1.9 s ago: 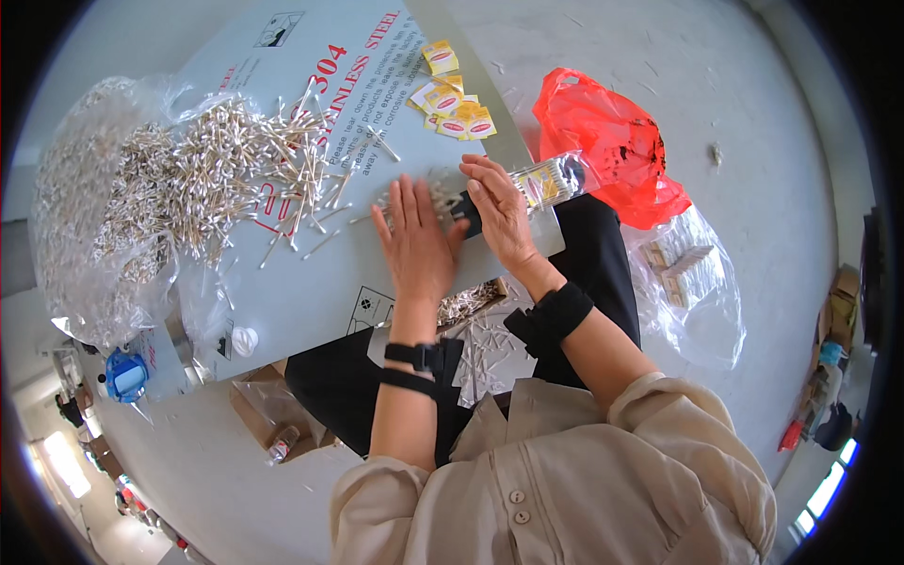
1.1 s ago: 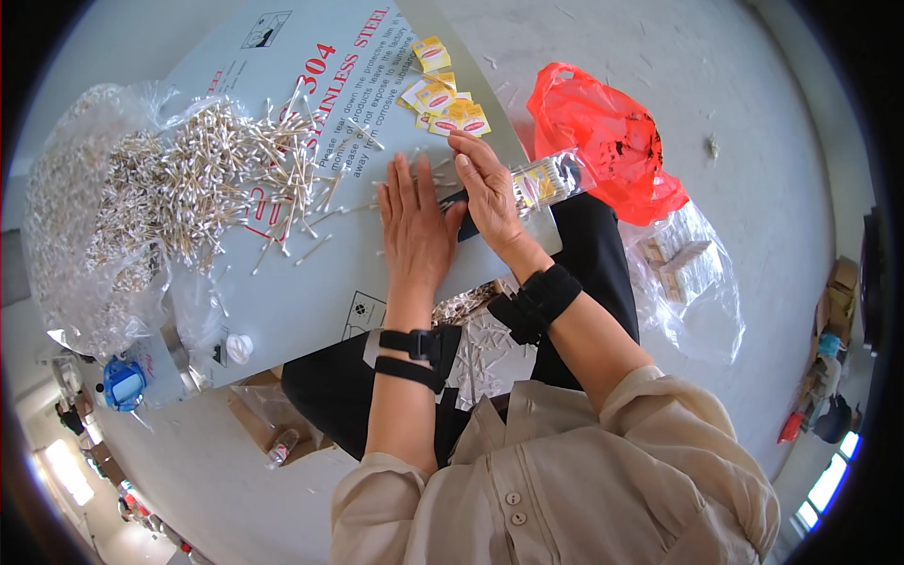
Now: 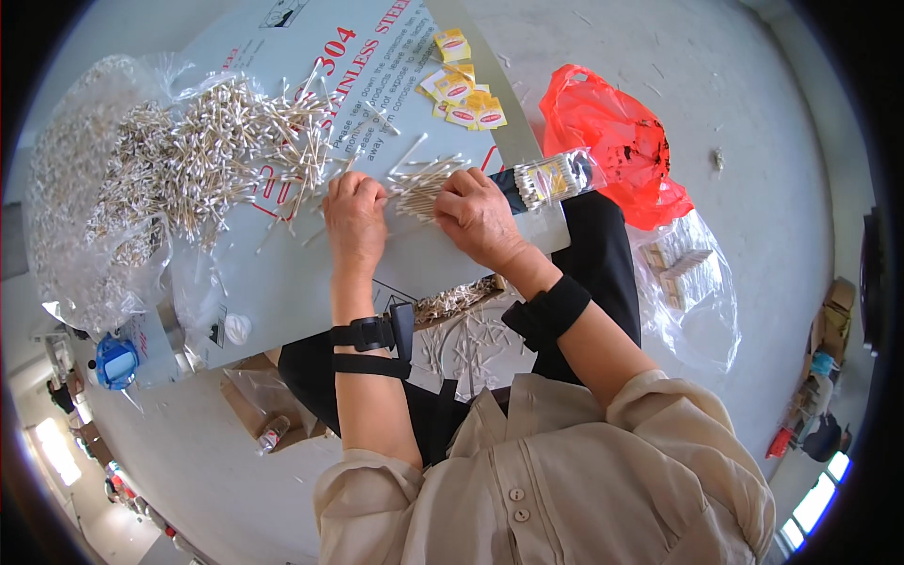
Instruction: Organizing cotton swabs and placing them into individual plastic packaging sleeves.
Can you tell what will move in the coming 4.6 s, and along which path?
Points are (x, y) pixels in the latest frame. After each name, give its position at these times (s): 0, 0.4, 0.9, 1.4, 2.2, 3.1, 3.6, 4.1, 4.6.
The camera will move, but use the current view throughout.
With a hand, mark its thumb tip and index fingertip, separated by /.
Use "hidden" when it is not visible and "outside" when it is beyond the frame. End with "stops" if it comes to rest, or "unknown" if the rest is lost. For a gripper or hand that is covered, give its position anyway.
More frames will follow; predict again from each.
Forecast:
small bunch of cotton swabs: (424, 191) (428, 190) (442, 214) (445, 220) (446, 226) (462, 217) stops
left hand: (376, 200)/(380, 194) (412, 241)/(410, 236) (447, 238)/(441, 225) (446, 239)/(435, 221) (447, 243)/(442, 227) (465, 243)/(447, 207) (482, 254)/(437, 204) (490, 250)/(442, 196) (489, 248)/(442, 195)
right hand: (442, 217)/(443, 211) (461, 211)/(458, 201) (460, 218)/(459, 208) (454, 211)/(457, 210) (456, 215)/(461, 210) (474, 195)/(468, 185) (489, 216)/(479, 188) (488, 225)/(479, 215) (484, 222)/(481, 210)

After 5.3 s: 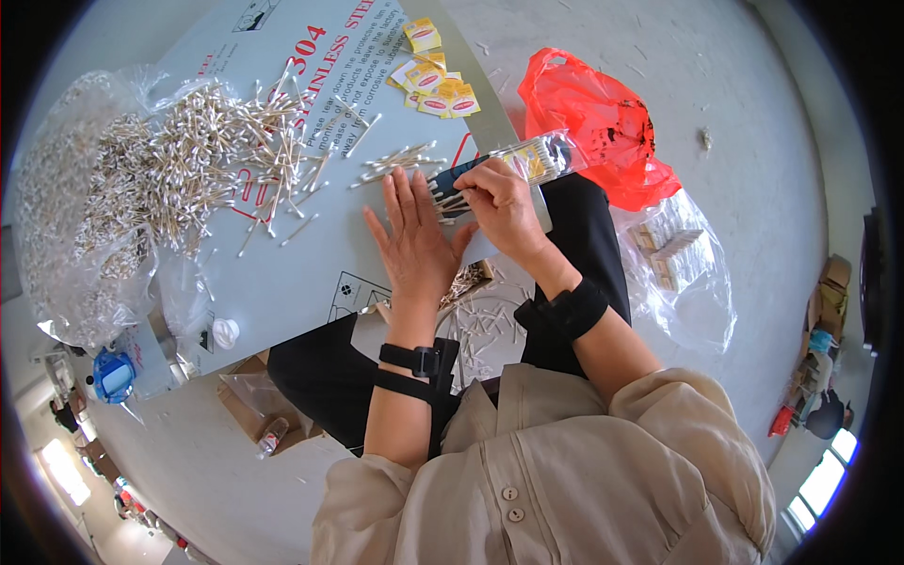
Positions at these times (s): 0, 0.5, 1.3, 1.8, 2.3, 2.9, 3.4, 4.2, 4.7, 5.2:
small bunch of cotton swabs: (444, 202) (440, 206) (441, 207) (431, 209) (422, 208) (422, 213) (432, 204) stops
right hand: (467, 195)/(459, 190) (470, 216)/(465, 199) (467, 211)/(469, 210) (457, 208)/(452, 195) (451, 204)/(454, 196) (469, 235)/(474, 228) (474, 215)/(473, 200) (466, 183)/(463, 167) (469, 160)/(453, 144) (454, 203)/(450, 193)

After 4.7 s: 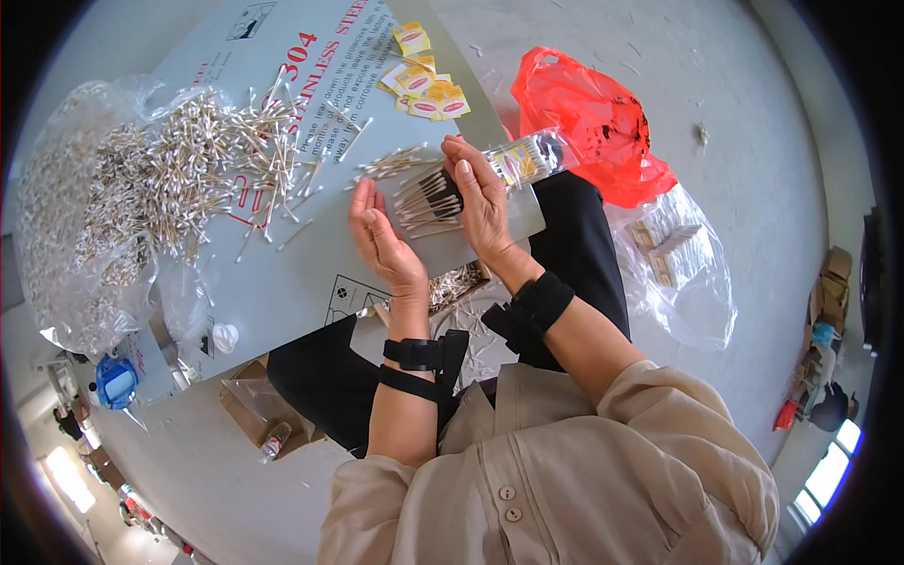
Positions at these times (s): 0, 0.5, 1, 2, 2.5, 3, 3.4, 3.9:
left hand: (364, 208)/(366, 178) (402, 228)/(398, 214) (407, 219)/(407, 213) (415, 234)/(395, 202) (445, 231)/(399, 190) (379, 197)/(369, 172) (369, 204)/(363, 177) (417, 211)/(403, 184)
right hand: (458, 161)/(443, 146) (445, 204)/(441, 195) (441, 217)/(441, 211) (448, 212)/(445, 207) (454, 187)/(452, 174) (444, 169)/(436, 152) (442, 171)/(435, 154) (480, 186)/(465, 166)

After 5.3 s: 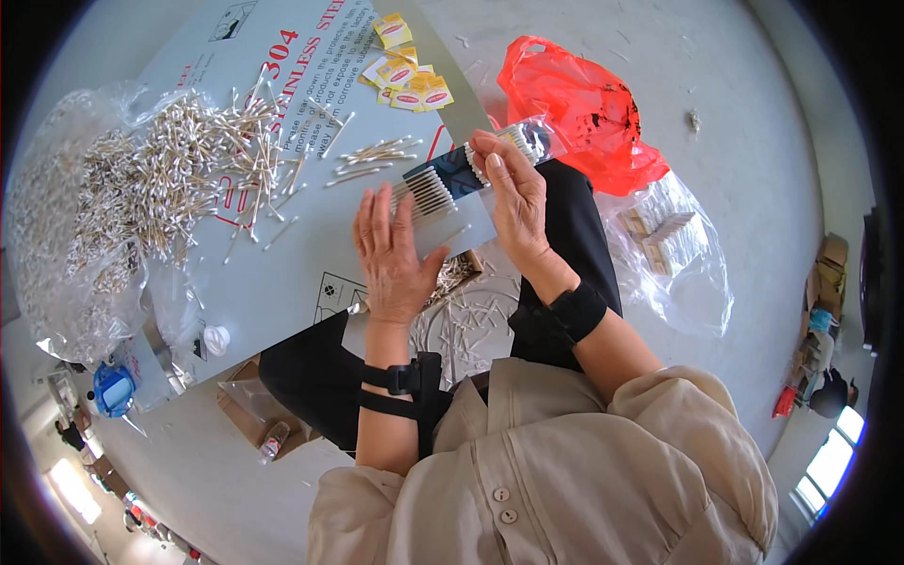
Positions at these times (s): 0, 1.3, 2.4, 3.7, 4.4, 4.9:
left hand: (445, 239)/(403, 195) (431, 215)/(394, 172) (444, 216)/(393, 173) stops
right hand: (492, 154)/(474, 140) (461, 204)/(454, 193) (461, 207)/(454, 197) (454, 196)/(446, 181) (448, 189)/(439, 167) (454, 201)/(431, 160)

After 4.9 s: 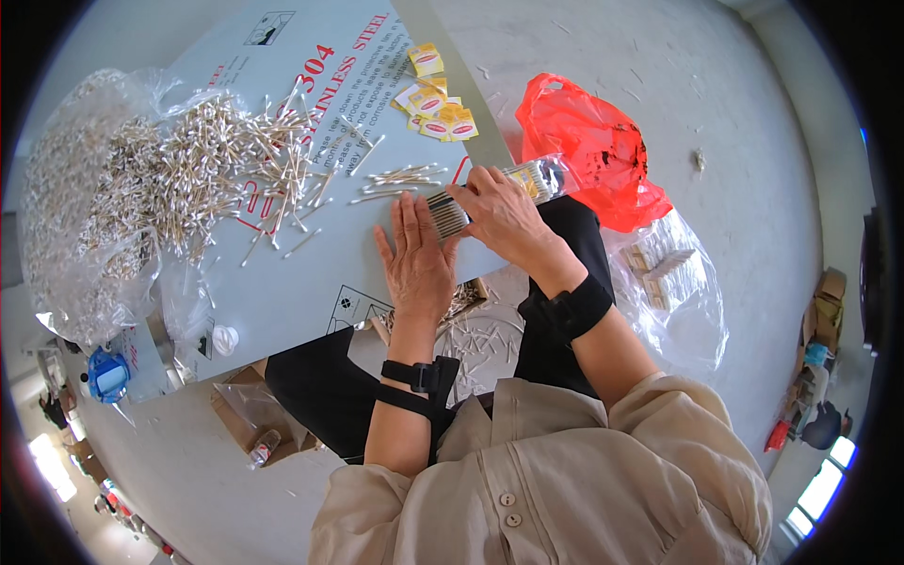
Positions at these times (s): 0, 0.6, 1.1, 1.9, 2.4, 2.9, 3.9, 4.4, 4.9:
clear plastic swab sleeve with yellow label: (530, 182) (530, 182) (519, 188) hidden hidden (528, 184) (563, 168) (589, 161) (583, 167)
small bunch of cotton swabs: (445, 215) (443, 214) (448, 211) (472, 203) (487, 198) (489, 198) hidden hidden hidden
right hand: (470, 228)/(452, 188) (467, 232)/(453, 185) (506, 218)/(519, 155) unknown

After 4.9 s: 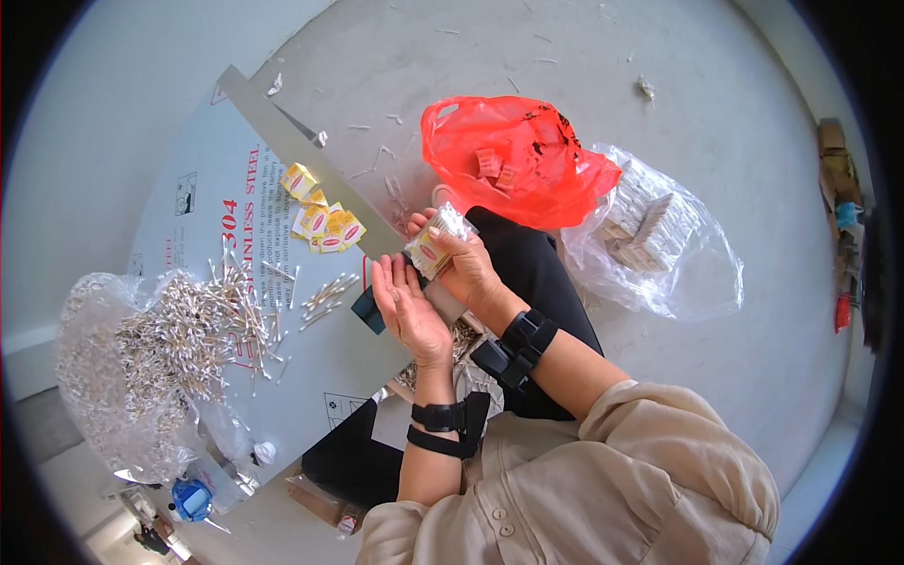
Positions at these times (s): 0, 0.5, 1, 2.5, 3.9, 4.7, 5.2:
clear plastic swab sleeve with yellow label: (438, 239) (439, 237) (437, 238) (435, 301) (381, 340) (378, 344) (379, 348)
left hand: (396, 290)/(375, 259) (393, 287)/(385, 260) (377, 290)/(369, 261) (409, 320)/(394, 301) (385, 336)/(370, 331) (372, 358)/(365, 359) (381, 357)/(373, 353)
right hand: (428, 231)/(428, 212) (426, 232)/(424, 214) (436, 215)/(428, 206) (425, 262)/(419, 266) (381, 336)/(381, 331) (401, 337)/(390, 335) (395, 343)/(392, 338)

